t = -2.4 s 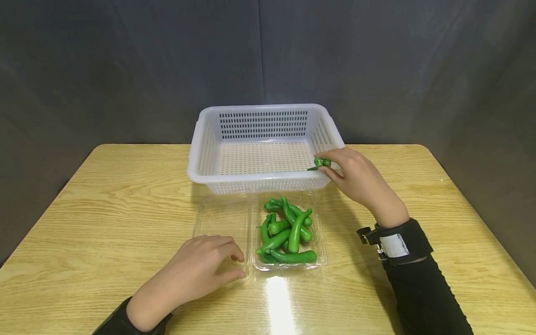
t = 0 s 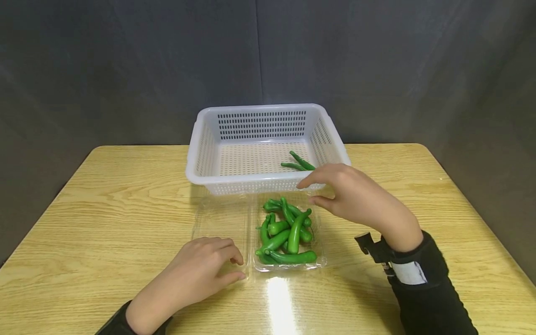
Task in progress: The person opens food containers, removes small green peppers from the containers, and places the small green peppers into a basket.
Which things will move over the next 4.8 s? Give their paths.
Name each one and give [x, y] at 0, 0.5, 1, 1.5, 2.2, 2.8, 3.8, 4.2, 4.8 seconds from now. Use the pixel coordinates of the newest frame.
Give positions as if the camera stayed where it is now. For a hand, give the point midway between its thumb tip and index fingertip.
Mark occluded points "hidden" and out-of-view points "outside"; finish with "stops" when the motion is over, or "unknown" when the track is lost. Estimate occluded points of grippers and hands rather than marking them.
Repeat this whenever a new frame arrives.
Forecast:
long curved green pepper: [296, 231] [296, 231] [296, 231] [295, 233] [295, 232] [294, 232] [290, 230] [287, 223] [287, 204]
right hand: [305, 194] [302, 211] [297, 221] [294, 223] [295, 227] [296, 227] [294, 224] [294, 220] [291, 204]

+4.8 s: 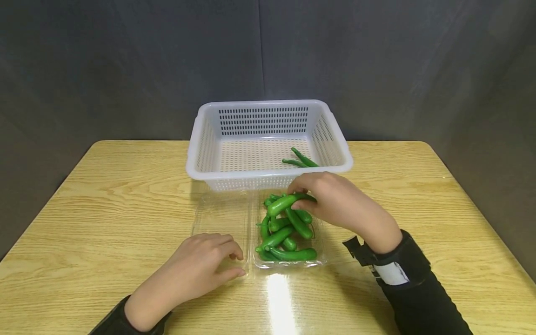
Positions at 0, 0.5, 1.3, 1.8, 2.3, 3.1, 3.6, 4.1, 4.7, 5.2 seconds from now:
long curved green pepper: [288, 201] [288, 190] [301, 171] [309, 164] [314, 159] [316, 159] [315, 161] [322, 163] [289, 167] [289, 167]
right hand: [292, 201] [292, 191] [303, 172] [311, 165] [316, 160] [318, 160] [318, 160] [318, 160] [309, 164] [297, 174]

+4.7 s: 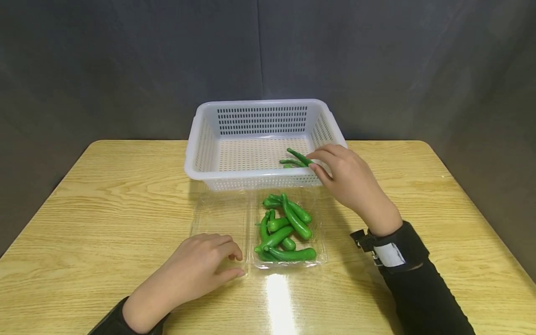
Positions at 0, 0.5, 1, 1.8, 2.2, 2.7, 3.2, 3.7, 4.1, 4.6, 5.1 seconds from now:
right hand: [308, 163] [296, 174] [288, 183] [282, 204] [278, 211] [278, 217] [275, 221] [272, 224] stops

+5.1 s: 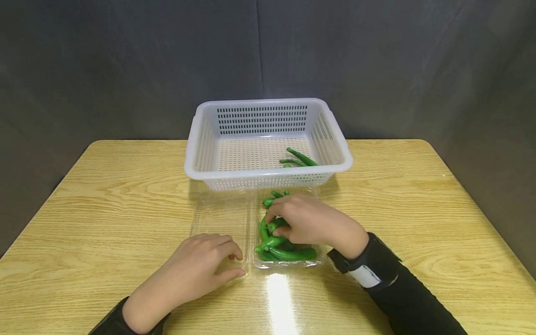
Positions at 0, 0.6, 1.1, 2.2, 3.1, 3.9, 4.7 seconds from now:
small green pepper: [277, 224] [274, 219] [275, 216] [283, 199] [307, 170] [315, 159] [315, 161]
right hand: [273, 226] [269, 221] [270, 217] [280, 202] [305, 174] [312, 163] [311, 163]

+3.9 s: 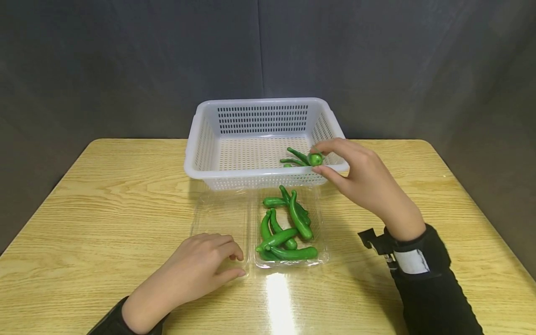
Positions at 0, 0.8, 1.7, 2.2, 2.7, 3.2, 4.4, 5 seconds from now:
small green pepper: [316, 159] [315, 161] [311, 160] [294, 164] stops
right hand: [313, 163] [312, 163] [312, 161] [311, 162] [304, 169] [300, 175] [288, 209] [284, 220]

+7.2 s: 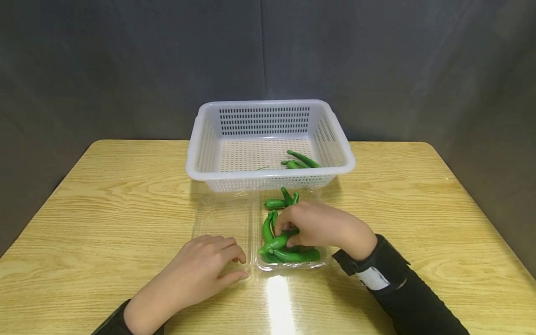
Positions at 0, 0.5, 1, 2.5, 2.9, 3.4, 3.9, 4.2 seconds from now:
thick green pepper: [280, 240] [279, 238] [277, 232] [283, 191] [289, 177] [301, 162] [306, 158] hidden
right hand: [284, 239] [285, 236] [282, 231] [289, 192] [295, 178] [306, 165] [311, 161] unknown

